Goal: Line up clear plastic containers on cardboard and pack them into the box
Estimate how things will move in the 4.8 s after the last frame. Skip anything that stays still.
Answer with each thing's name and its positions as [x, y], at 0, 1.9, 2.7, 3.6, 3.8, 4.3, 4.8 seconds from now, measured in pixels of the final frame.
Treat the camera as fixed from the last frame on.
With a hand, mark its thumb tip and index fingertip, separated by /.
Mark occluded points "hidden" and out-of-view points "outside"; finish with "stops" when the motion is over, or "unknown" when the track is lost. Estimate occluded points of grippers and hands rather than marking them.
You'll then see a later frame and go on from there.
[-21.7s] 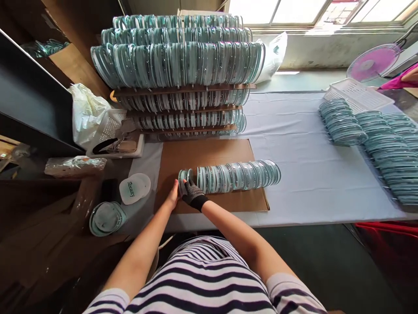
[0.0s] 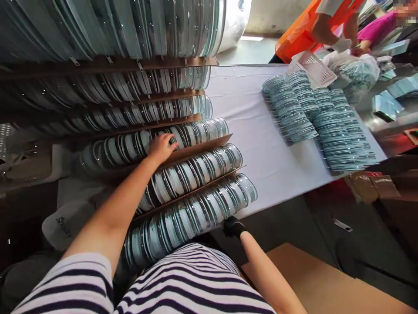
long row of clear plastic containers: [183, 222] [183, 222] [177, 225] [171, 218] stops
left hand: [176, 144]/[174, 138] outside [130, 251]/[110, 239] [231, 211]/[231, 193] [232, 210]/[231, 191] [233, 211]/[232, 190] [221, 215]/[220, 192]
right hand: [221, 216]/[224, 224] outside [247, 187]/[249, 186] [255, 189]/[246, 188] [250, 193]/[250, 184] [247, 206]/[253, 196] [233, 207]/[241, 188]

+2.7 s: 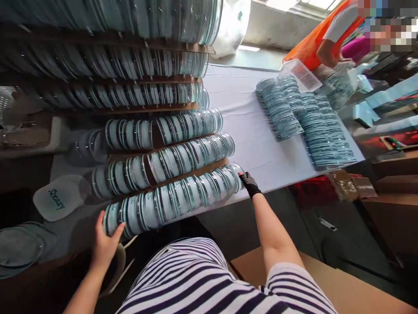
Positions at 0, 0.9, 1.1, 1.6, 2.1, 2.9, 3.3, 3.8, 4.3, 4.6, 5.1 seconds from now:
clear plastic container with green rim: [236, 176] [236, 174] [238, 172] [241, 172] [239, 168] [235, 168] [235, 167] [241, 167] [238, 170] stops
left hand: [124, 221]/[104, 210] [223, 192]/[224, 176] [224, 191]/[224, 174] [225, 192]/[225, 173] [213, 195]/[213, 174] [213, 194]/[210, 173] [202, 197]/[202, 178] [202, 199]/[202, 179] [203, 200]/[202, 185] [200, 202]/[201, 190] [205, 189]/[214, 184]
right hand: [238, 171]/[241, 172] [246, 174]/[237, 174] [241, 177]/[242, 171] [238, 188]/[244, 178] [224, 187]/[233, 172] [218, 189]/[223, 174] [223, 187]/[224, 172] [224, 181]/[222, 169] [217, 186]/[215, 175] [212, 192]/[212, 178] [220, 193]/[232, 175]

